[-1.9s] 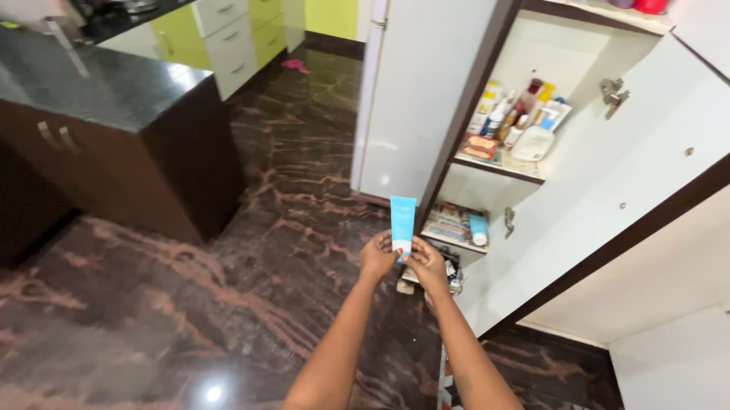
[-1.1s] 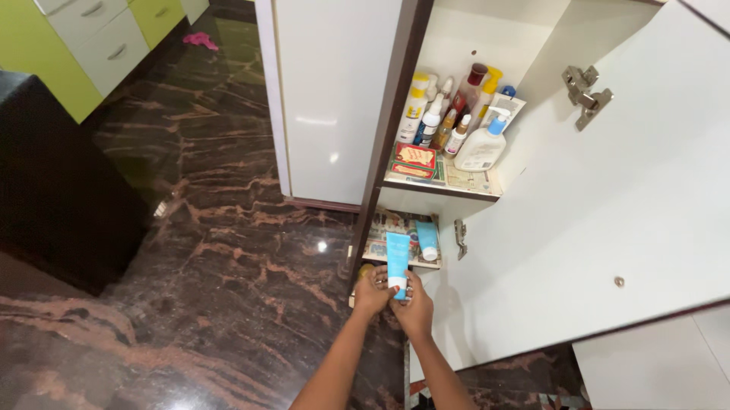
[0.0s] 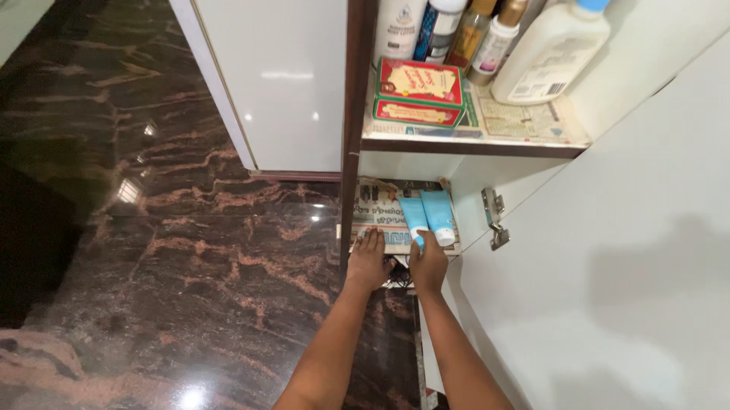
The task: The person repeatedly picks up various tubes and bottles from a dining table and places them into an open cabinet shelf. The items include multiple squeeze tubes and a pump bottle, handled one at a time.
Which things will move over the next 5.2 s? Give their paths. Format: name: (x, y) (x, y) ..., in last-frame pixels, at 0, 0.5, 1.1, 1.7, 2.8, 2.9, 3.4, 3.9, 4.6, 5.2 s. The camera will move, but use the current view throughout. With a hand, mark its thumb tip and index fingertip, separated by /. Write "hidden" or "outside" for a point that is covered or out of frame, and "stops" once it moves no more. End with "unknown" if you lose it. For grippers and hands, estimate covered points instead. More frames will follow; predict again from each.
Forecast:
left hand: (394, 262)/(379, 229) (395, 263)/(375, 226) (396, 269)/(382, 227) (370, 311)/(338, 251) unknown
right hand: (414, 240)/(419, 231) (414, 238)/(418, 222) (407, 263)/(423, 237) (388, 306)/(408, 260) unknown

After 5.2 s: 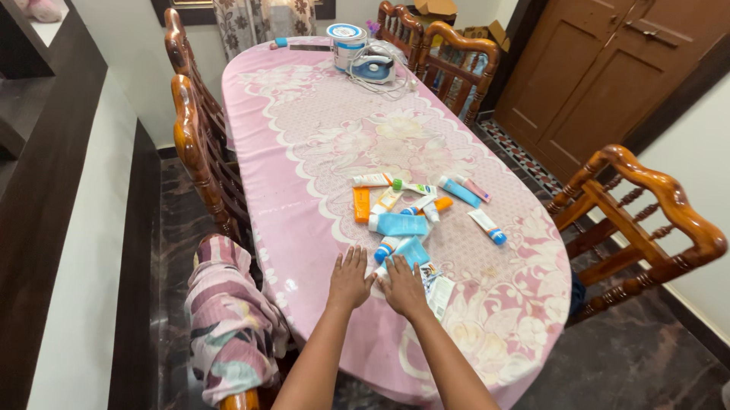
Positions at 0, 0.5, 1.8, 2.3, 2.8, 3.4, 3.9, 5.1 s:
white tube with orange stripe and blue cap: (388, 246) (388, 246) (400, 238) (474, 280) outside outside hidden hidden
wide light blue tube with white cap: (411, 254) (427, 256) (416, 262) stops
left hand: (375, 274)/(362, 247) (370, 268)/(359, 249) (397, 251)/(392, 241) (467, 294)/(462, 280) outside outside unknown
right hand: (380, 279)/(388, 257) (391, 267)/(397, 259) (390, 265)/(402, 254) (455, 311)/(473, 296) outside outside unknown

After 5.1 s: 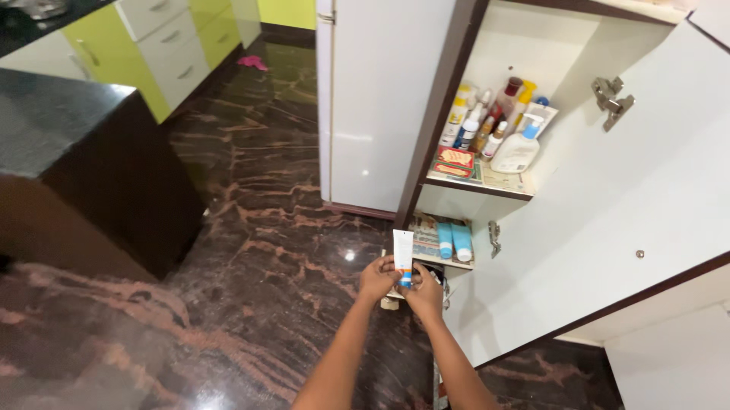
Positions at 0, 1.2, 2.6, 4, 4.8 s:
white tube with orange stripe and blue cap: (403, 255) (428, 224) hidden hidden hidden
left hand: (400, 274)/(397, 259) (417, 261)/(415, 236) (411, 243)/(410, 203) outside unknown
right hand: (397, 289)/(415, 266) (427, 237)/(430, 232) (427, 232)/(435, 209) outside unknown

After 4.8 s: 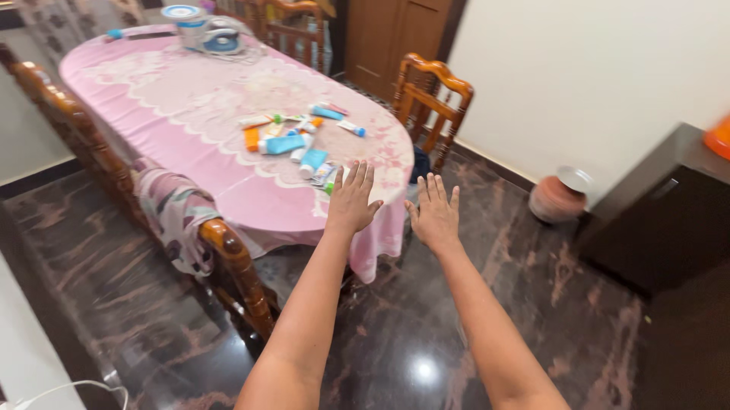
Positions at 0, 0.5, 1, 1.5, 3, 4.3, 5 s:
white plastic bottle: (301, 150) (301, 150) (301, 150) (301, 150) (313, 161) (355, 137) (501, 226)
left hand: (381, 203)/(370, 165) (311, 165)/(295, 135) (301, 154)/(286, 130) (302, 158)/(290, 139) (310, 159)/(305, 151) (350, 138)/(348, 127) (493, 225)/(500, 212)
right hand: (407, 202)/(422, 177) (341, 161)/(351, 139) (325, 152)/(333, 135) (320, 156)/(327, 148) (315, 159)/(323, 159) (356, 154)/(361, 144) (489, 239)/(505, 234)

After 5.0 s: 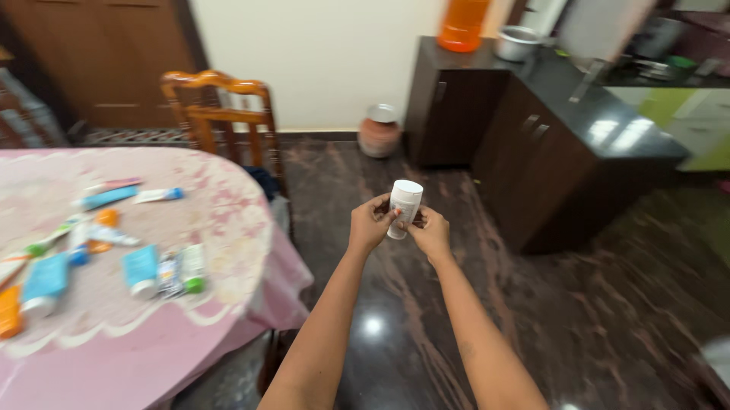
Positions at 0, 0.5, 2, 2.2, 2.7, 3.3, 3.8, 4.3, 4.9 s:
white plastic bottle: (403, 207) (608, 269) outside outside outside outside outside stops
left hand: (397, 211)/(393, 195) (596, 270)/(595, 251) outside outside outside outside outside outside outside
right hand: (399, 225)/(407, 211) (589, 285)/(599, 272) outside outside outside outside outside outside outside

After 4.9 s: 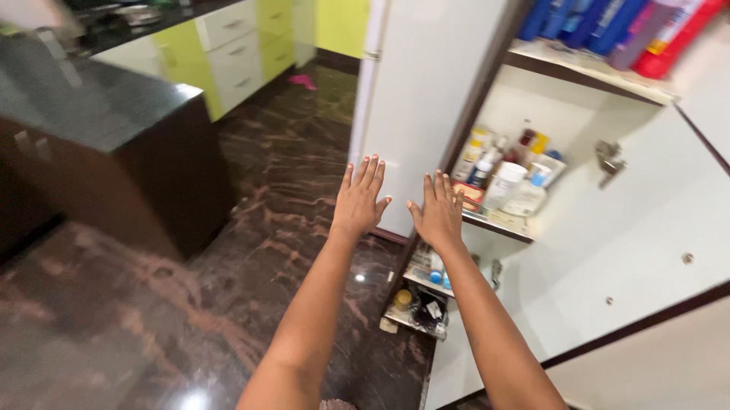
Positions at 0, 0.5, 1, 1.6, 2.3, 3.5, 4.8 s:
left hand: (388, 199)/(380, 161) (264, 264)/(230, 228) outside unknown
right hand: (409, 203)/(429, 174) (294, 246)/(299, 205) (34, 402)/(15, 347) outside unknown

